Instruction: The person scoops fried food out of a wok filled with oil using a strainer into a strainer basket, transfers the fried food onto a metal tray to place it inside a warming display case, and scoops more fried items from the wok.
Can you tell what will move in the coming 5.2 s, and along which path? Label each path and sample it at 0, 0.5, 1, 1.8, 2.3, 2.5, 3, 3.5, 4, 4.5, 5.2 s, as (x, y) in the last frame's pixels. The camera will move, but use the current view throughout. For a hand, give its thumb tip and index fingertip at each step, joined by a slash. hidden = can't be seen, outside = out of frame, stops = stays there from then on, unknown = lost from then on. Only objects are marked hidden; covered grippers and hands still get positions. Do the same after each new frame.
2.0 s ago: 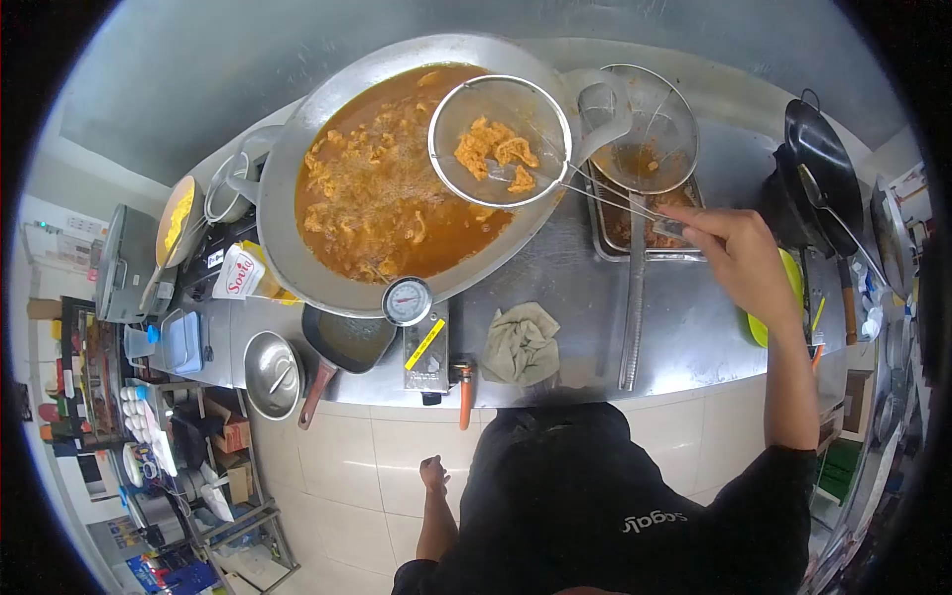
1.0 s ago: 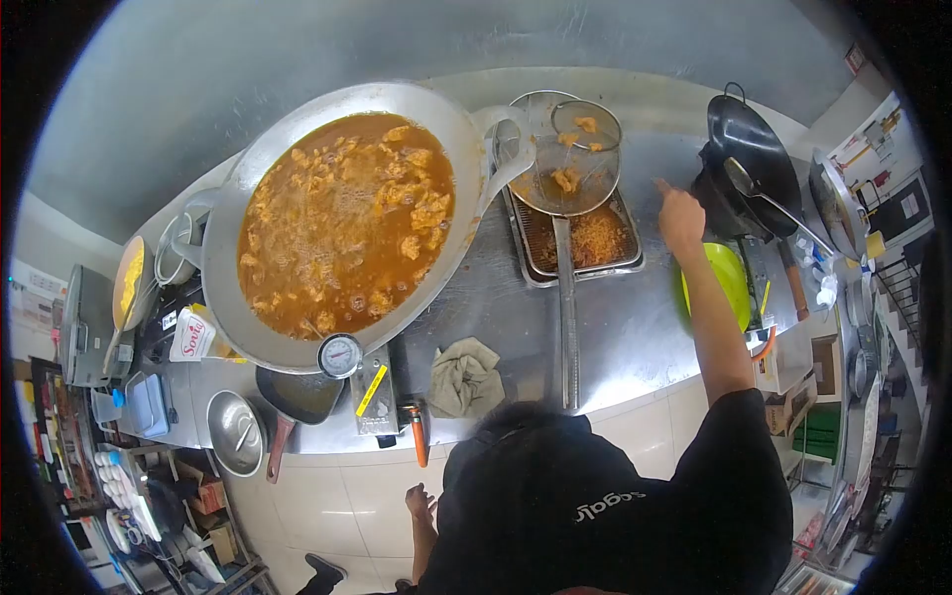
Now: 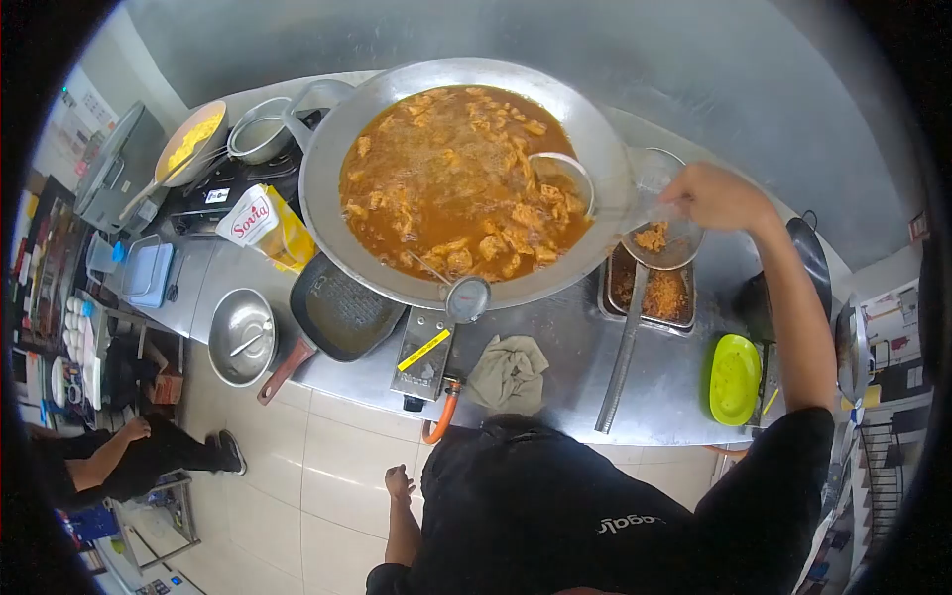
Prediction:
small wire mesh skimmer: (559, 186) (500, 226) (550, 184) (534, 167) (699, 119) (725, 173) (724, 171) (615, 83) (490, 120) (376, 129) (475, 137)
left hand: (403, 464)/(402, 466) (397, 463)/(396, 465) (398, 453)/(396, 455) (400, 453)/(398, 455) (397, 448)/(394, 447) (403, 451)/(400, 450) (416, 458)/(411, 458) (411, 457)/(408, 459) (403, 460)/(403, 462) (389, 445)/(389, 447) (392, 453)/(391, 455)
right hand: (682, 207)/(660, 203) (673, 256)/(651, 242) (695, 234)/(678, 224) (695, 241)/(681, 234) (780, 229)/(776, 217) (779, 257)/(774, 247) (769, 248)/(765, 242) (722, 137)/(712, 133) (551, 119)/(551, 114) (486, 127)/(471, 124) (632, 183)/(613, 172)

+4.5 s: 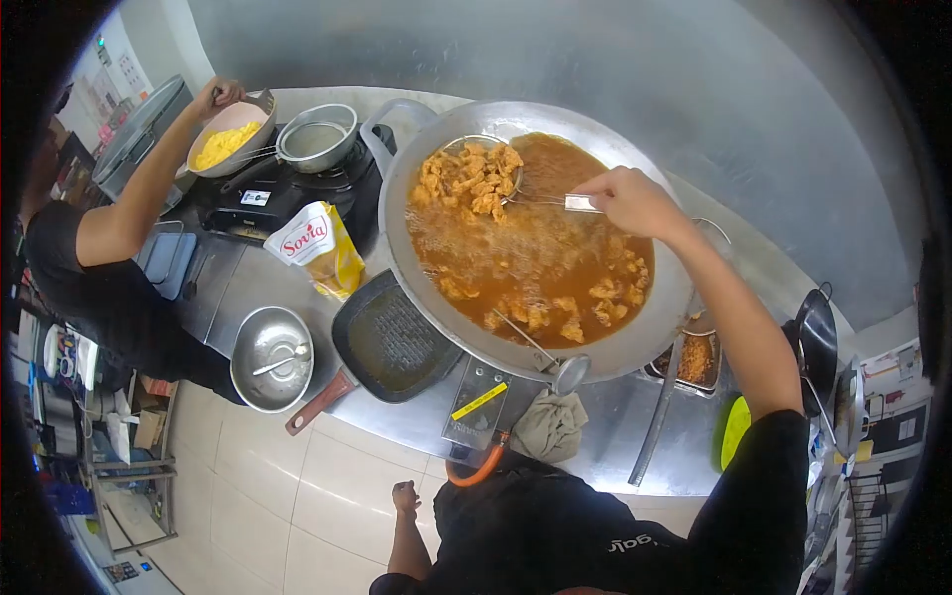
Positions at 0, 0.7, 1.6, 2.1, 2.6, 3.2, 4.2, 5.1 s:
small wire mesh skimmer: (479, 174) (595, 213) (751, 279) (752, 173) (640, 285) (519, 264) (638, 207) (773, 240)
left hand: (412, 481)/(410, 481) (414, 489)/(411, 490) (441, 493)/(435, 492) (427, 492)/(424, 492) (422, 498)/(419, 499) (423, 490)/(420, 491) (417, 484)/(414, 485) (429, 489)/(425, 489)
right hand: (596, 200)/(578, 191) (722, 284)/(707, 270) (775, 328)/(772, 330) (814, 265)/(807, 248) (745, 297)/(730, 292) (643, 274)/(628, 266) (761, 288)/(749, 277) (810, 308)/(807, 301)

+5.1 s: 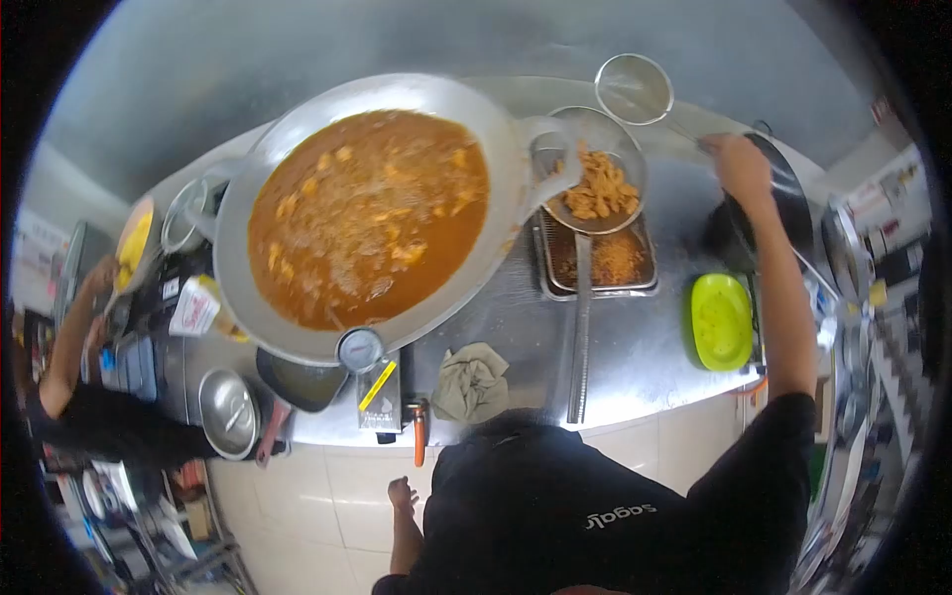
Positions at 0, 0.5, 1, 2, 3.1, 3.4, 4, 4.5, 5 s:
small wire mesh skimmer: (634, 89) (430, 106) (380, 266) (413, 156) (351, 144) (295, 160) (286, 175) (355, 136) (623, 87)
left hand: (405, 475)/(405, 477) (407, 480)/(407, 481) (403, 477)/(404, 478) (402, 476)/(403, 478) (404, 478)/(406, 480) (405, 477)/(406, 478) (402, 476)/(402, 478) (399, 474)/(400, 475) (395, 458)/(394, 459)
right hand: (721, 150)/(716, 143) (573, 91)/(583, 91) (509, 208)/(517, 205) (571, 144)/(568, 140) (431, 109)/(436, 111) (374, 128)/(386, 125) (387, 144)/(394, 145) (501, 129)/(506, 124) (716, 161)/(720, 160)

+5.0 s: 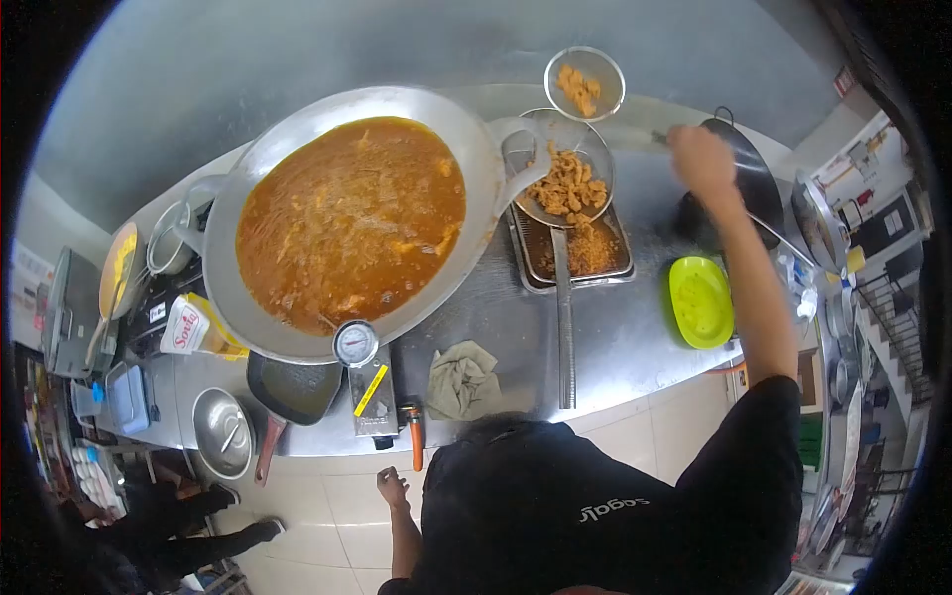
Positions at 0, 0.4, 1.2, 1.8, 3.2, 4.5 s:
small wire mesh skimmer: (585, 83) (598, 69) (398, 135) (359, 280) (427, 25) (272, 271)
left hand: (393, 467)/(393, 468) (407, 456)/(412, 458) (391, 441)/(397, 444) stops
right hand: (677, 142)/(680, 142) (680, 126)/(682, 127) (488, 83)/(498, 74) (512, 204)/(506, 196) (589, 53)/(575, 48) (360, 241)/(364, 240)

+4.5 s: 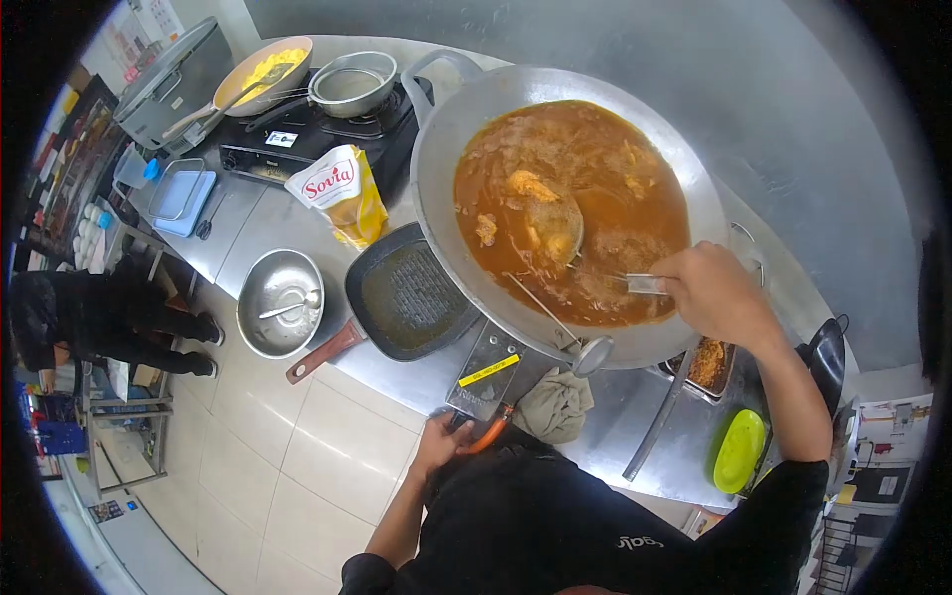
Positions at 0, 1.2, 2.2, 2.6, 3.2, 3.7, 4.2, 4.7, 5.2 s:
small wire mesh skimmer: (544, 223) (569, 218) (645, 219) (660, 224) (633, 279) (644, 255) (652, 240) (690, 261) (814, 266)
right hand: (672, 284)/(669, 282) (713, 307)/(705, 299) (740, 309)/(734, 306) (749, 312)/(744, 309) (752, 346)/(744, 354) (751, 352)/(742, 359) (744, 358)/(735, 366) (759, 369)/(756, 363) (833, 371)/(834, 369)

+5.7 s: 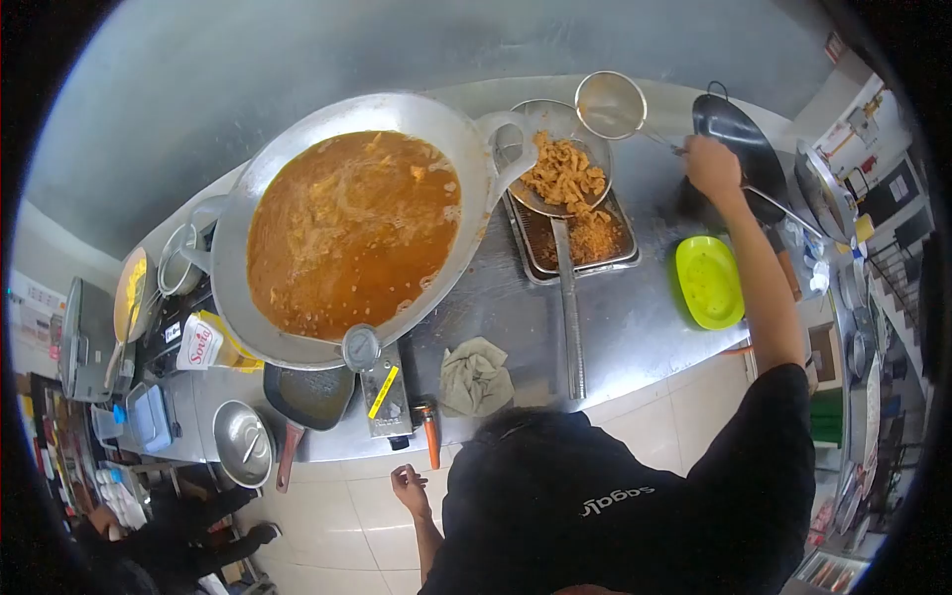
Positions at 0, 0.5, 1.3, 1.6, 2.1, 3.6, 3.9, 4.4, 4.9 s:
small wire mesh skimmer: (611, 106) (402, 80) (377, 171) (378, 144) (239, 238) (582, 123) (609, 103) (657, 120) (646, 164)
left hand: (408, 466)/(409, 468) (428, 476)/(428, 477) (417, 492)/(420, 493) (412, 484)/(415, 484) (419, 487)/(422, 487) (441, 479)/(436, 474) (485, 456)/(478, 450) (606, 294)/(612, 304) (593, 321)/(596, 326)
right hand: (694, 152)/(697, 152) (551, 78)/(553, 76) (497, 130)/(507, 131) (500, 117)/(503, 111) (325, 203)/(331, 200) (669, 150)/(666, 148) (691, 178)/(684, 170) (720, 215)/(712, 201) (726, 254)/(712, 233)

